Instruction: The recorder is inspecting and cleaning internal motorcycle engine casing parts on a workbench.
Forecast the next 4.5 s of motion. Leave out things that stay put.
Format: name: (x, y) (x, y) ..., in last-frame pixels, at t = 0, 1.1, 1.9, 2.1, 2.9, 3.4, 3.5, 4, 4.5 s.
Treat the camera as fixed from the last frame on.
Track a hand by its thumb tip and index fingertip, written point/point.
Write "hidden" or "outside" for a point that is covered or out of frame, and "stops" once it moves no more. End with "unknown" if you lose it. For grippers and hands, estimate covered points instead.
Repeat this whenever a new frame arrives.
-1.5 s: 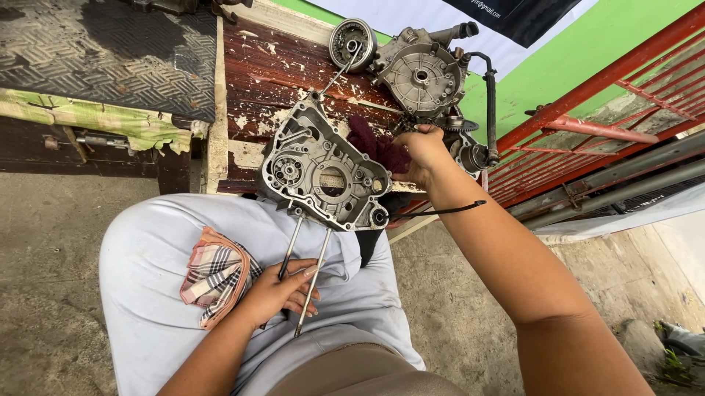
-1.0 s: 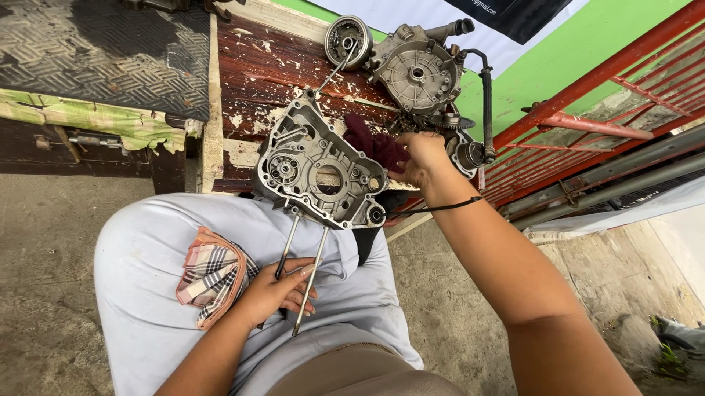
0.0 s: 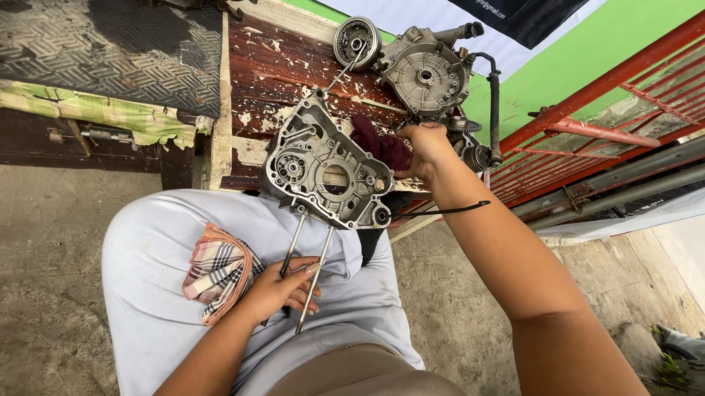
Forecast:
right hand: (402, 132)/(425, 124) (414, 129)/(430, 131) (402, 150)/(422, 136) (400, 152)/(422, 136) (404, 177)/(403, 172) stops

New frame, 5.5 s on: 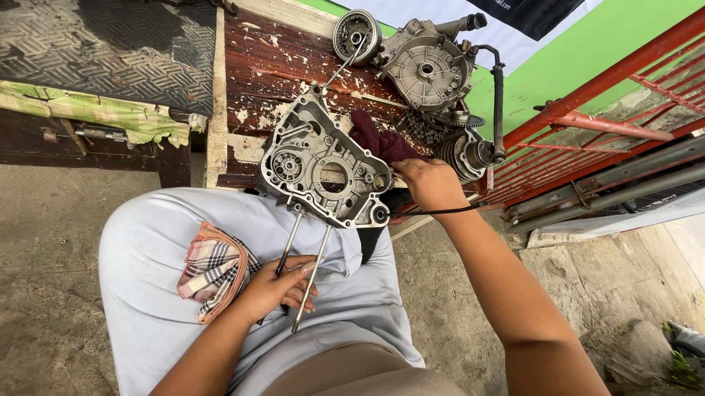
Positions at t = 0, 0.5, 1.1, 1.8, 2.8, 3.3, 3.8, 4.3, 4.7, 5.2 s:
right hand: (402, 172)/(395, 165) (397, 173)/(397, 170) (400, 172)/(396, 167) (397, 173)/(396, 167) (398, 174)/(398, 171) (395, 175)/(395, 167) (398, 175)/(395, 168) (403, 179)/(399, 174) (407, 177)/(405, 172) (406, 184)/(402, 179)

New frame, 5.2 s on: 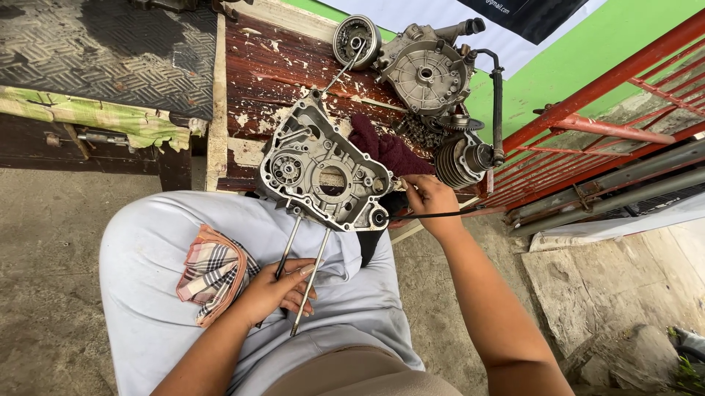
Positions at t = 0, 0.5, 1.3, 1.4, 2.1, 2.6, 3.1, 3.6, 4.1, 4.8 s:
right hand: (408, 186)/(404, 181) (424, 179)/(422, 175) (417, 178)/(415, 174) (408, 176)/(405, 170) (402, 177)/(400, 172) (397, 178)/(399, 171) (399, 181)/(402, 170) (402, 186)/(402, 172) (401, 184)/(403, 178) (465, 189)/(459, 186)

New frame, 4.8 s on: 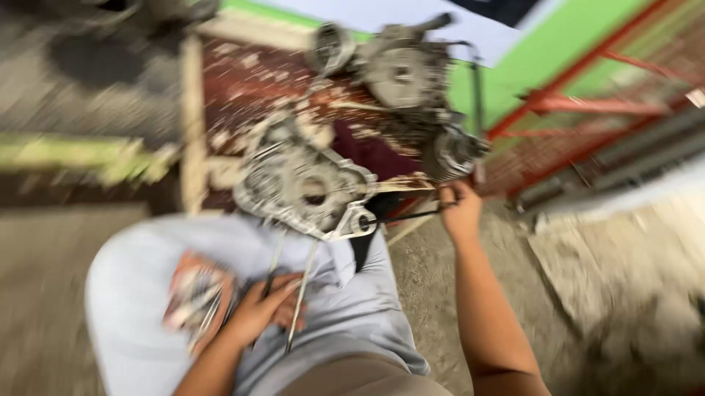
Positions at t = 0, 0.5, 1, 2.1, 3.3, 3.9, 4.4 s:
grey engine crankcase half with long studs: (303, 185) (276, 185) (253, 185) (252, 169) (304, 177) (296, 174) (298, 179)
long black chain guide strip: (419, 215) (419, 215) (419, 215) (419, 215) (417, 134) (416, 127) (415, 122)
right hand: (447, 191)/(441, 188) (459, 239)/(458, 244) (457, 259)/(455, 255) (470, 254)/(465, 252) (397, 132)/(378, 144) (363, 137)/(360, 132) (388, 123)/(367, 142)

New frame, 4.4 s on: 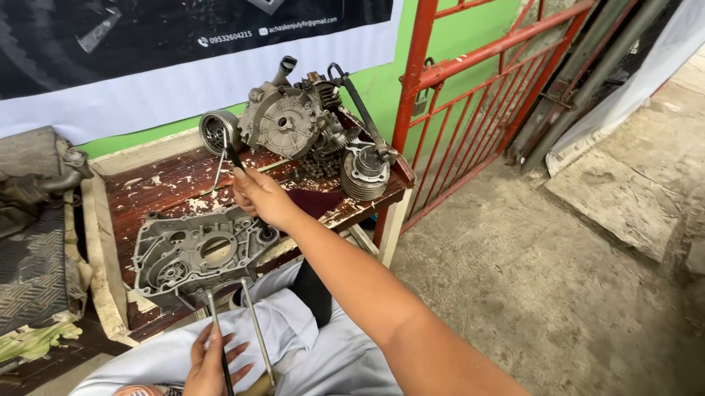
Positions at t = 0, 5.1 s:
grey engine crankcase half with long studs: (202, 255) (186, 248)
left hand: (214, 334)/(212, 327) (86, 317)/(47, 235)
right hand: (236, 172)/(236, 195) (230, 159)/(234, 182)

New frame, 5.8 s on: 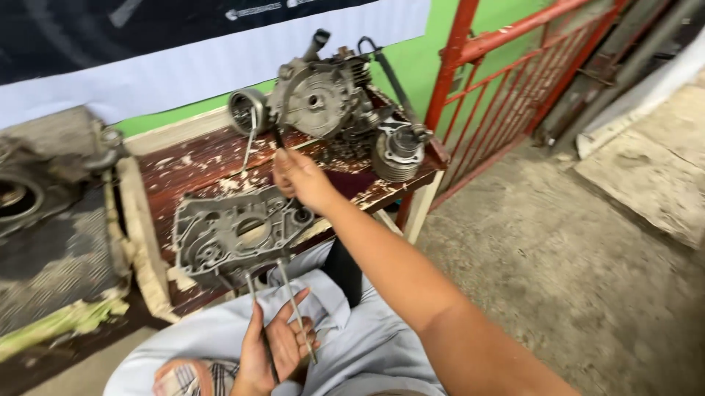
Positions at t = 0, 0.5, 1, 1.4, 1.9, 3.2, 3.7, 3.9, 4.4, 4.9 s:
grey engine crankcase half with long studs: (240, 233) (235, 231) (238, 238) (234, 236) (223, 243) stops
long black chain guide strip: (281, 148) (286, 151) (281, 149) (285, 154) (291, 161) (289, 163) (285, 168) (285, 165) (284, 173) (287, 173)
left hand: (253, 301)/(308, 291) (270, 325)/(310, 322) (262, 325)/(312, 322) (253, 333)/(315, 317) (258, 361)/(312, 322) (258, 360)/(309, 326) (253, 359)/(307, 323) (252, 361)/(305, 325) (253, 354)/(302, 322) (263, 348)/(301, 323)
right hand: (280, 151)/(278, 173) (284, 157)/(282, 177) (278, 156)/(264, 158) (283, 161)/(282, 157) (285, 161)/(284, 177) (282, 161)/(275, 176) (291, 163)/(280, 169) (291, 161)/(281, 164) (278, 207)/(271, 204) (282, 204)/(276, 205)

